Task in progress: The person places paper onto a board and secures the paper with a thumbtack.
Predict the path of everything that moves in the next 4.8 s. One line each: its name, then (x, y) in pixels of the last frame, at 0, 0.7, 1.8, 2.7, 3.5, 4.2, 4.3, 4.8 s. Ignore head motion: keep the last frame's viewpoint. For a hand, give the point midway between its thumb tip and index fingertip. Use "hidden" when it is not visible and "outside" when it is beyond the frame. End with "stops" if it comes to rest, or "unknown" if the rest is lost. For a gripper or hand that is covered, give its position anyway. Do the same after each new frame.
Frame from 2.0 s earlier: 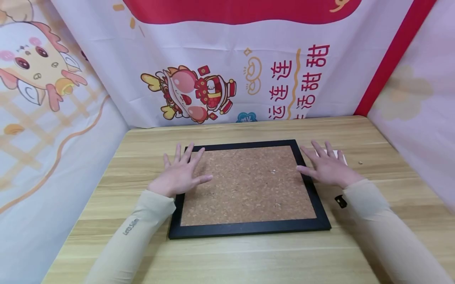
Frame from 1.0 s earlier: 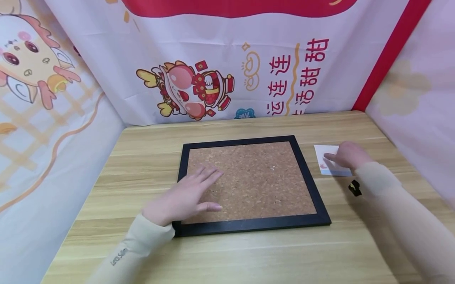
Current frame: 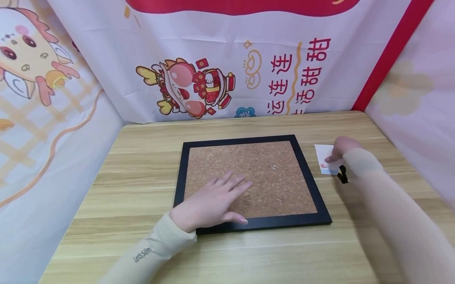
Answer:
white note paper with blue stripe: (331, 159) (331, 153) (266, 161) (245, 179) (245, 186) (242, 186) (244, 187) (245, 191)
right hand: (328, 158) (329, 143) (269, 157) (248, 170) (251, 167) (247, 166) (247, 167) (246, 171)

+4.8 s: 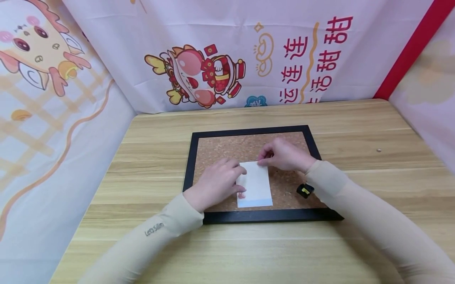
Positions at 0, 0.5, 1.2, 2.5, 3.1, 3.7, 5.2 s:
right hand: (255, 164) (256, 167) (254, 168) (370, 135) (375, 150) (371, 148) (268, 170)

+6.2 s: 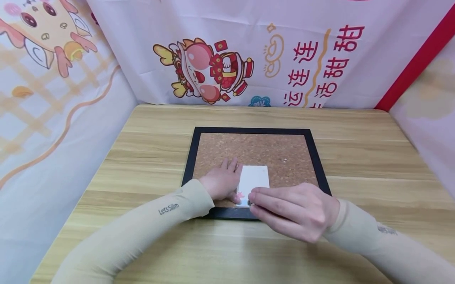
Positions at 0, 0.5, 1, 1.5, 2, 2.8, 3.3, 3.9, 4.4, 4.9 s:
small metal thumbtack: (250, 203) (254, 192) (259, 178) (262, 170) (253, 174) hidden hidden hidden hidden hidden
right hand: (252, 211) (257, 200) (260, 170) (258, 171) (251, 173) (248, 171) stops

